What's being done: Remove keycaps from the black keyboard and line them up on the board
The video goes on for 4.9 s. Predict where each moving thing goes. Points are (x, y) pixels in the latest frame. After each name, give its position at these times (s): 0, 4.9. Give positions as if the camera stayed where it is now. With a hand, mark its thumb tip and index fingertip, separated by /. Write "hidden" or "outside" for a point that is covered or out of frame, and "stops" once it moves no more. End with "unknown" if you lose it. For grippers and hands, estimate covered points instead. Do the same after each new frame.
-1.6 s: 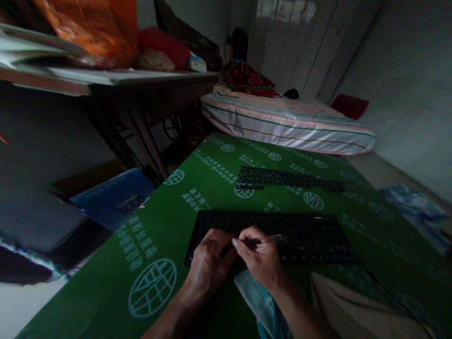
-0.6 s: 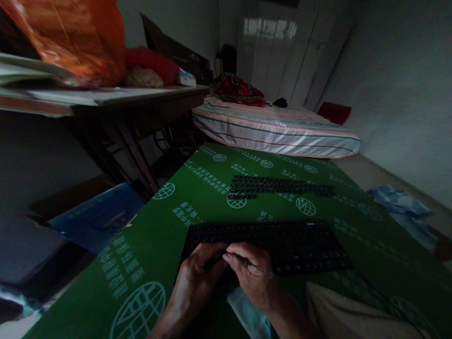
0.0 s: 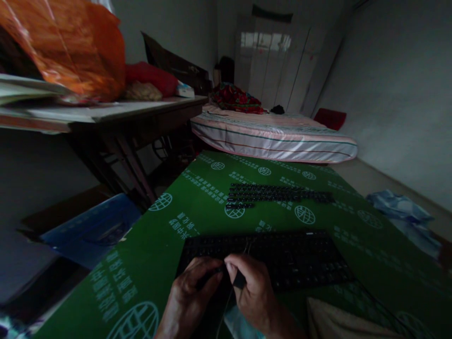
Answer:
wire keycap puller: (239, 278) (265, 209)
black keycap: (224, 265) (255, 206)
right hand: (232, 271)/(221, 267) (259, 209)/(255, 206)

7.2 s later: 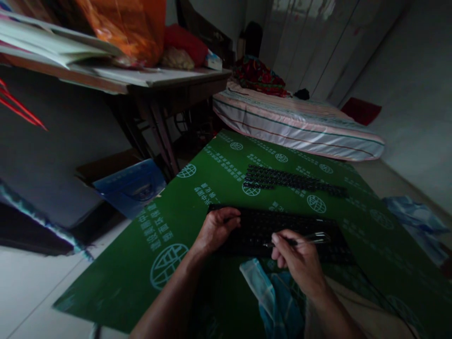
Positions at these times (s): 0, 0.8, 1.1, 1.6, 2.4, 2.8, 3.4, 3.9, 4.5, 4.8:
wire keycap puller: (291, 242) (256, 229) (255, 232) (259, 235) (269, 231) (271, 232) (271, 236) (268, 235) (259, 232) (256, 230)
black keycap: hidden hidden hidden hidden hidden (252, 229) (250, 221) (251, 222) (247, 223) (244, 222)
left hand: (240, 221)/(241, 218) (238, 232)/(246, 227) (238, 238)/(248, 232) (249, 242)/(254, 238) (250, 234)/(254, 236) (247, 230)/(251, 230) (245, 227)/(248, 221) stops
right hand: (273, 237)/(273, 246) (247, 232)/(249, 239) (248, 233)/(247, 239) (252, 235)/(250, 234) (253, 229)/(258, 233) (257, 227)/(254, 233) (261, 229)/(250, 224) (261, 231)/(252, 222) (251, 228)/(243, 223) (251, 228)/(242, 223)

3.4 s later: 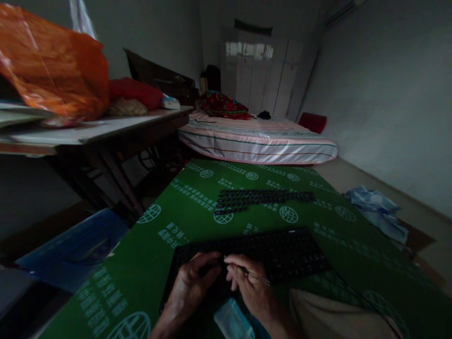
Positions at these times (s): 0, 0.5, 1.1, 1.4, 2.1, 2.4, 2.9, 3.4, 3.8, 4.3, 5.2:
wire keycap puller: (244, 271) (242, 271) (233, 270) (230, 268) (230, 261) (256, 226) (257, 215) (255, 213) stops
black keycap: (222, 259) (223, 261) (219, 263) (216, 262) (241, 231) (248, 222) (251, 213) stops
right hand: (231, 267)/(222, 264) (233, 268)/(223, 261) (224, 267)/(215, 265) (224, 268)/(213, 265) (226, 263)/(214, 262) (251, 226)/(246, 223) (256, 215)/(250, 213) (255, 213)/(249, 210) stops

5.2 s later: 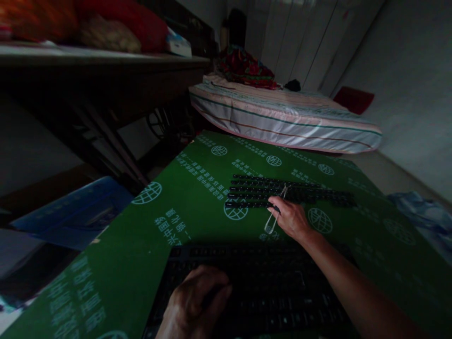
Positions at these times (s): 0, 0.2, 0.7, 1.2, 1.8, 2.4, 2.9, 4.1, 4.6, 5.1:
wire keycap puller: (276, 208) (288, 214) (329, 276) (275, 305) (255, 301) (257, 296) (259, 303) (271, 315) (274, 308) (282, 299)
left hand: (227, 288)/(229, 289) (227, 285)/(230, 289) (229, 287)/(233, 290) (229, 290)/(235, 292) (226, 295)/(236, 296) (238, 325)/(251, 311) (242, 317)/(248, 310) (239, 301)/(244, 291) (237, 303)/(244, 291) (243, 305)/(242, 290)
right hand: (271, 209)/(268, 203) (278, 211)/(274, 201) (306, 270)/(297, 262) (249, 314)/(255, 307) (236, 308)/(240, 315) (245, 302)/(246, 300) (251, 306)/(251, 310) (251, 319)/(254, 316) (255, 305)/(247, 308) (268, 292)/(254, 269)

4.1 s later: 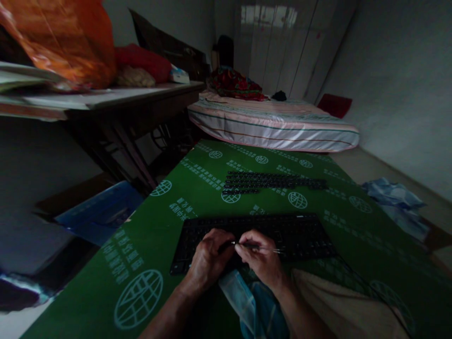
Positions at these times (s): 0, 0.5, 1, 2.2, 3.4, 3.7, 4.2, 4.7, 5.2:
wire keycap puller: (251, 247) (254, 245) (260, 240) (245, 255) (270, 195) (267, 192) (267, 191) (267, 192) (279, 198)
black keycap: (234, 243) (236, 245) (235, 239) (230, 242) (263, 195) stops
right hand: (238, 247)/(241, 249) (241, 242)/(237, 248) (249, 233)/(242, 227) (238, 250)/(228, 246) (266, 198)/(262, 193) (265, 196)/(260, 192) (265, 194)/(259, 190) (264, 194)/(259, 189) (270, 195)/(268, 187)

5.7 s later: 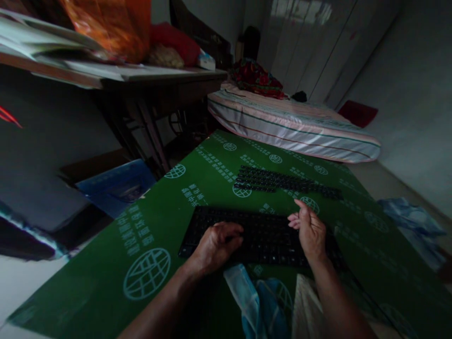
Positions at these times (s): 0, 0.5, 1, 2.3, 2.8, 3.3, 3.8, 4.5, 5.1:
wire keycap puller: (311, 221) (313, 224) (307, 224) (260, 238) (265, 239) (259, 236) (261, 235) (268, 230) (265, 236)
left hand: (240, 239)/(244, 237) (242, 238)/(245, 234) (242, 238)/(244, 233) (242, 240)/(247, 238) (242, 241)/(248, 238) (247, 247)/(251, 244) (249, 244)/(249, 249) (250, 237)/(250, 240) (248, 236)/(248, 233)
right hand: (303, 208)/(296, 200) (303, 212)/(299, 214) (293, 216)/(293, 214) (245, 241)/(247, 247) (249, 242)/(252, 248) (252, 238)/(251, 236) (255, 239)/(254, 236) (252, 230)/(256, 235) (249, 234)/(245, 237)

